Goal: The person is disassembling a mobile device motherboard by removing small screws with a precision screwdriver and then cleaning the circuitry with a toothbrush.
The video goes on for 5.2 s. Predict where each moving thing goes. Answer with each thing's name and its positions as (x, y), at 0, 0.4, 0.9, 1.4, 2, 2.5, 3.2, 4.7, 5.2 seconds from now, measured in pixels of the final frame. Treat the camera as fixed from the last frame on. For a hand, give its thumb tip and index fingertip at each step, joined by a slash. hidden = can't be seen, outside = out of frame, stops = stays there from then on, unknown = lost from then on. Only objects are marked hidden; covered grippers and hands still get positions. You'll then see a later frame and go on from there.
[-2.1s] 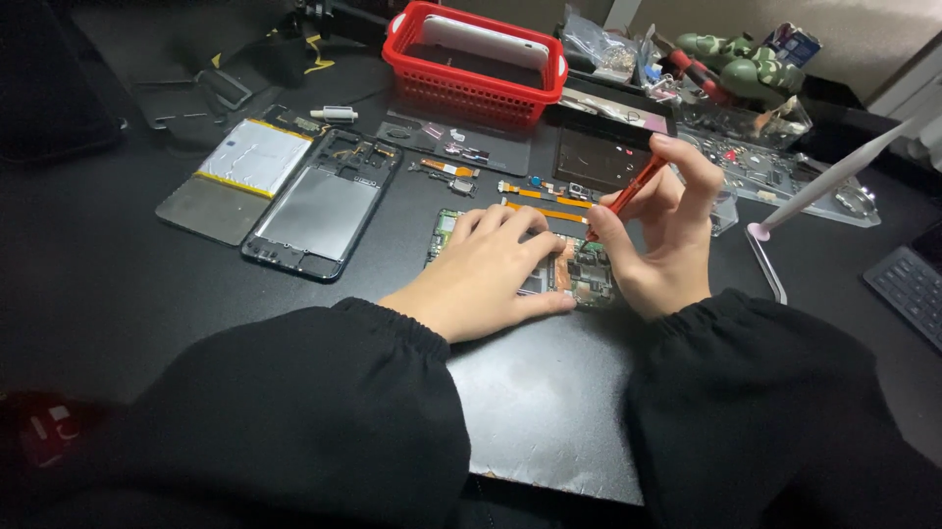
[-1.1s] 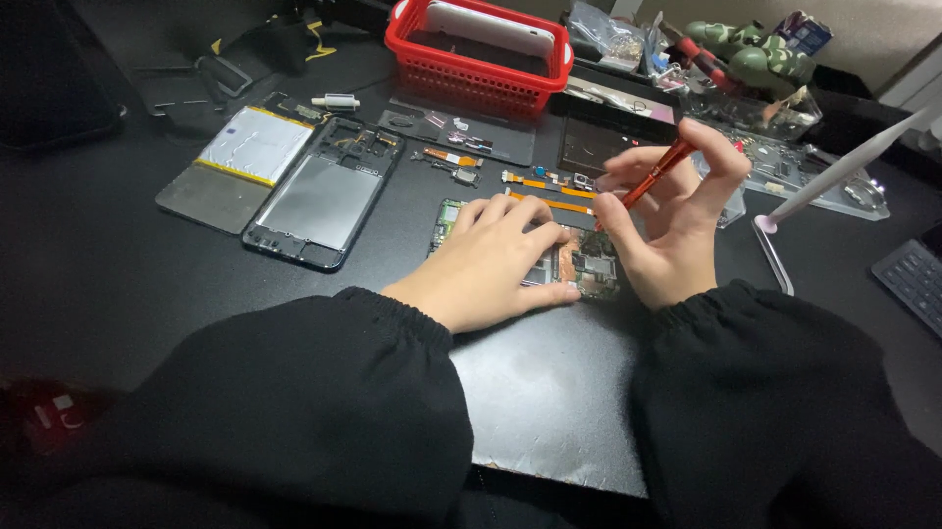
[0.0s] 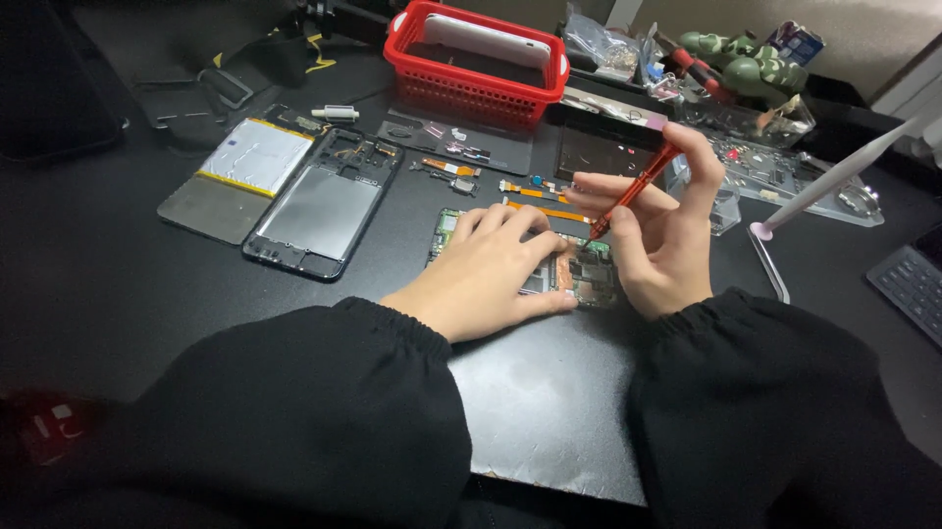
right hand: (616, 205)/(659, 137) (598, 209)/(660, 161) (612, 202)/(658, 142) (626, 205)/(661, 140) (595, 208)/(655, 153) (607, 203)/(652, 135) (598, 207)/(665, 158) (598, 206)/(664, 150) (607, 199)/(657, 126)

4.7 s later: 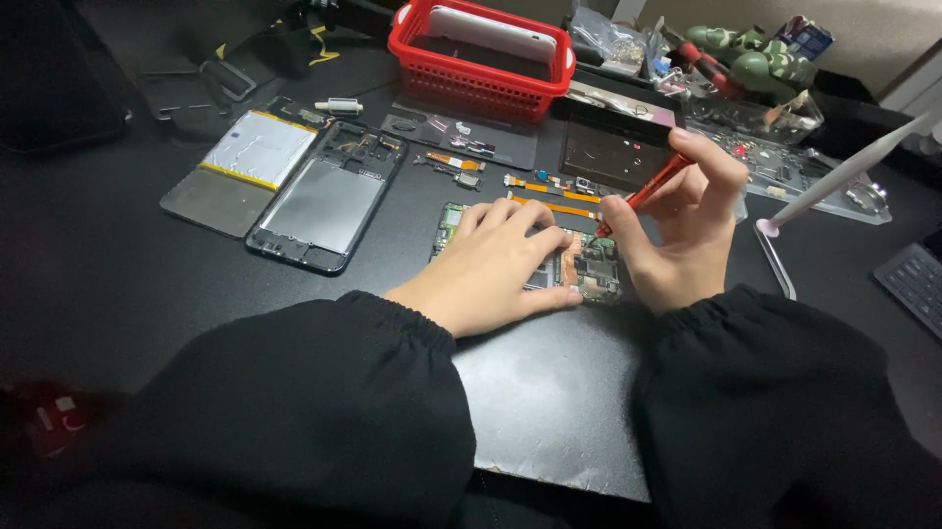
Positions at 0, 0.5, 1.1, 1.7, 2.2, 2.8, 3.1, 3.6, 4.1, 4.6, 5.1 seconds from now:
right hand: (605, 201)/(674, 144) (615, 193)/(666, 118) (626, 200)/(676, 127) (606, 199)/(663, 136) (615, 196)/(665, 130) (620, 197)/(672, 120) (607, 194)/(667, 125) (612, 190)/(666, 120) (631, 195)/(677, 118) (606, 197)/(671, 145) (611, 190)/(670, 118)

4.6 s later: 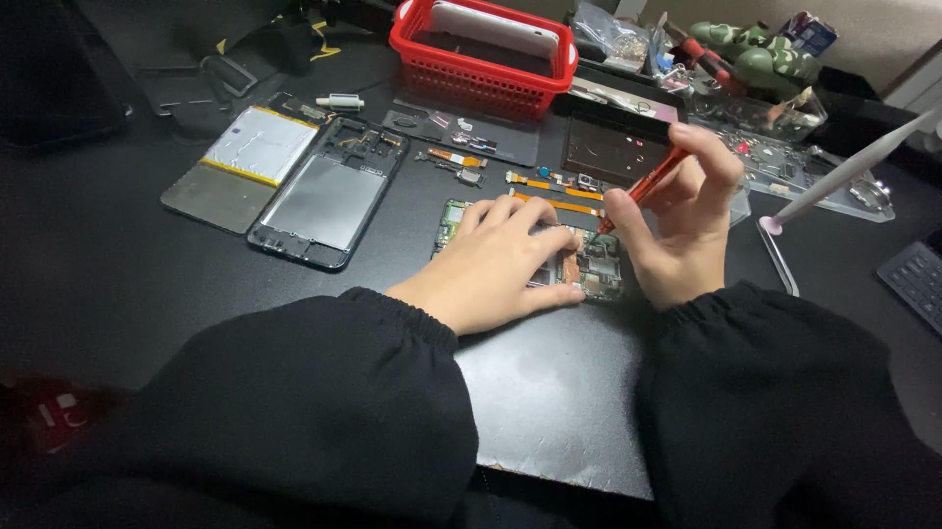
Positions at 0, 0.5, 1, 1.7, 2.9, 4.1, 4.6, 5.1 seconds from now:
red precision screwdriver: (643, 188) (640, 178) (646, 181) (655, 177) (665, 176) (840, 131) stops
right hand: (608, 193)/(675, 140) (614, 186)/(674, 114) (607, 191)/(678, 128) (631, 177)/(702, 109) (639, 173)/(717, 115) (841, 113)/(823, 125) (839, 117)/(827, 115) (830, 120)/(838, 104)

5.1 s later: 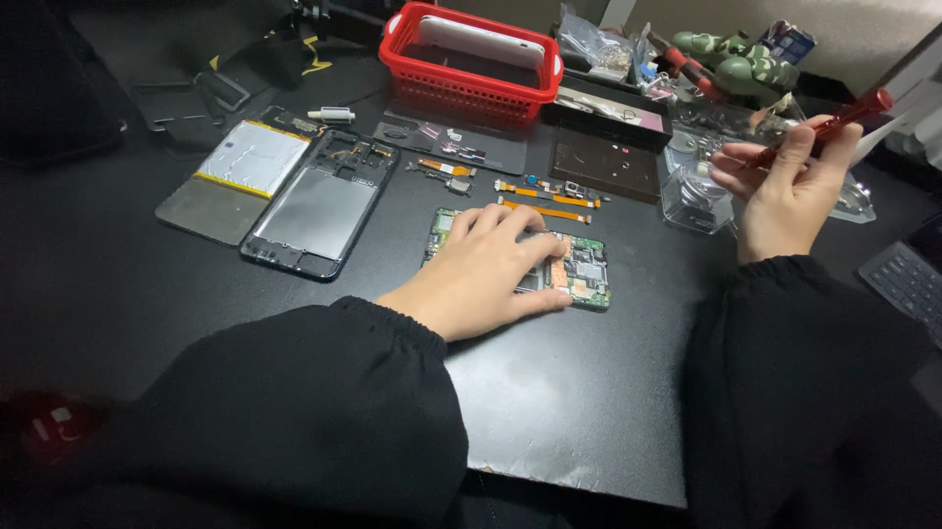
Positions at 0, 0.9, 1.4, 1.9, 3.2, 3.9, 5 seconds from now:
red precision screwdriver: (817, 134) (844, 132) (829, 133) (822, 137) (736, 265) (657, 295) (644, 292)
left hand: (568, 300)/(564, 253) (554, 161)/(557, 144) (467, 146)/(468, 142) (426, 160)/(424, 162) (434, 252)/(417, 182) (466, 293)/(453, 186) (465, 295)/(452, 193)
right hand: (805, 126)/(813, 110) (830, 134)/(816, 123) (818, 129)/(805, 124) (810, 130)/(797, 126) (670, 203)/(638, 256) (581, 320)/(637, 268) (588, 310)/(622, 262)

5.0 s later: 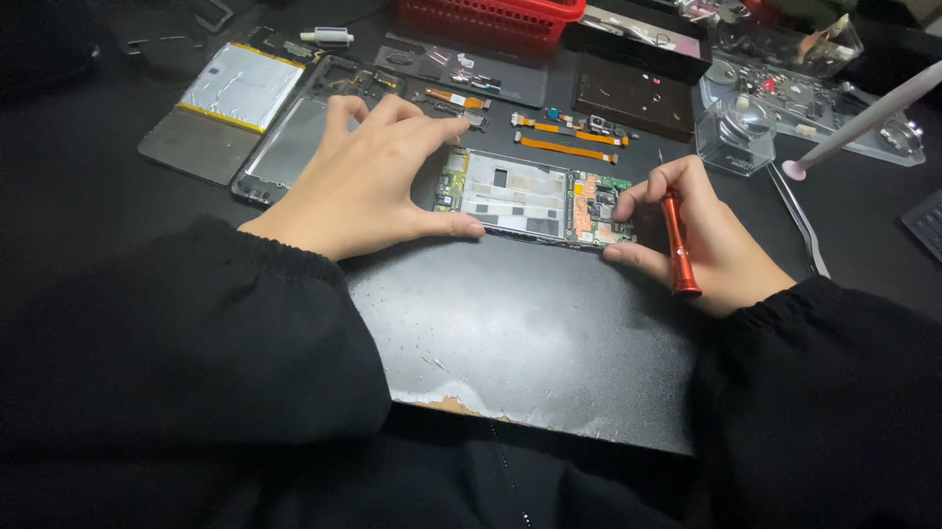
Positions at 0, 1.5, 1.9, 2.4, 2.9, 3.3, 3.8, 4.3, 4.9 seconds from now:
red precision screwdriver: (676, 235) (660, 228) (662, 226) (660, 225) (664, 224) (690, 223) (820, 273) (840, 280) (920, 283)
phone motherboard with copper foil: (602, 210) (601, 208) (603, 204) (599, 206) (604, 196) (629, 190) (757, 241) (783, 249) (793, 246)
small green circuit board: (453, 179) (454, 181) (454, 177) (454, 174) (455, 166) (481, 150) (648, 172) (658, 222) (653, 222)
left hand: (483, 237)/(468, 124) (465, 237)/(455, 179) (464, 238)/(455, 177) (463, 239)/(452, 168) (470, 235)/(459, 163) (501, 206)/(494, 152) (665, 155)/(666, 157) (674, 205)/(678, 209) (646, 192)/(652, 213)
right hand: (612, 254)/(653, 202) (620, 252)/(661, 200) (620, 250)/(666, 197) (620, 250)/(665, 197) (619, 245)/(674, 196) (644, 240)/(703, 192) (769, 290)/(834, 255) (793, 294)/(850, 264) (873, 233)/(878, 232)

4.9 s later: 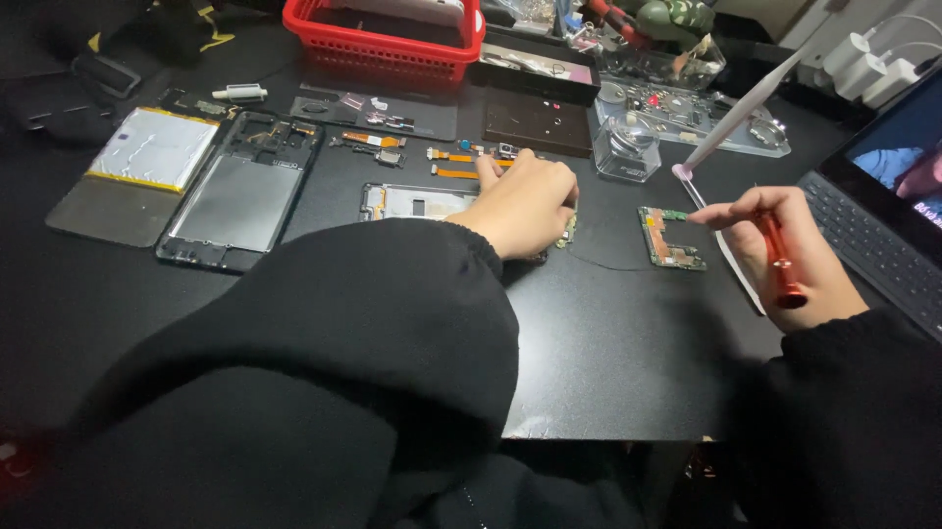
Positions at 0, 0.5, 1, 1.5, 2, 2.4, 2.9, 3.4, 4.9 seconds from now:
red precision screwdriver: (779, 257) (805, 271) (624, 321) (621, 305) (609, 275) (625, 260) (598, 263) (721, 215) (746, 227)
phone chassis with silver midframe: (449, 216) (449, 216) (449, 216) (449, 216) (440, 246) (437, 246) (424, 236) (427, 221) (428, 223)
metal tweezers: (727, 250) (727, 250) (727, 250) (727, 250) (727, 250) (727, 250) (727, 250) (702, 218) (751, 203)
left hand: (556, 205)/(565, 223) (560, 191)/(615, 134) (447, 259)/(443, 221) (415, 246)/(388, 263) (449, 280)/(397, 183) (444, 281)/(403, 187) (444, 291)/(377, 180) (446, 276)/(374, 176) (448, 276)/(380, 185)
right hand: (738, 220)/(742, 219) (759, 222)/(702, 197) (573, 288)/(554, 273) (577, 294)/(580, 274) (595, 272)/(571, 225) (609, 262)/(603, 253) (570, 277)/(576, 270) (722, 242)/(703, 227) (756, 243)/(733, 223)

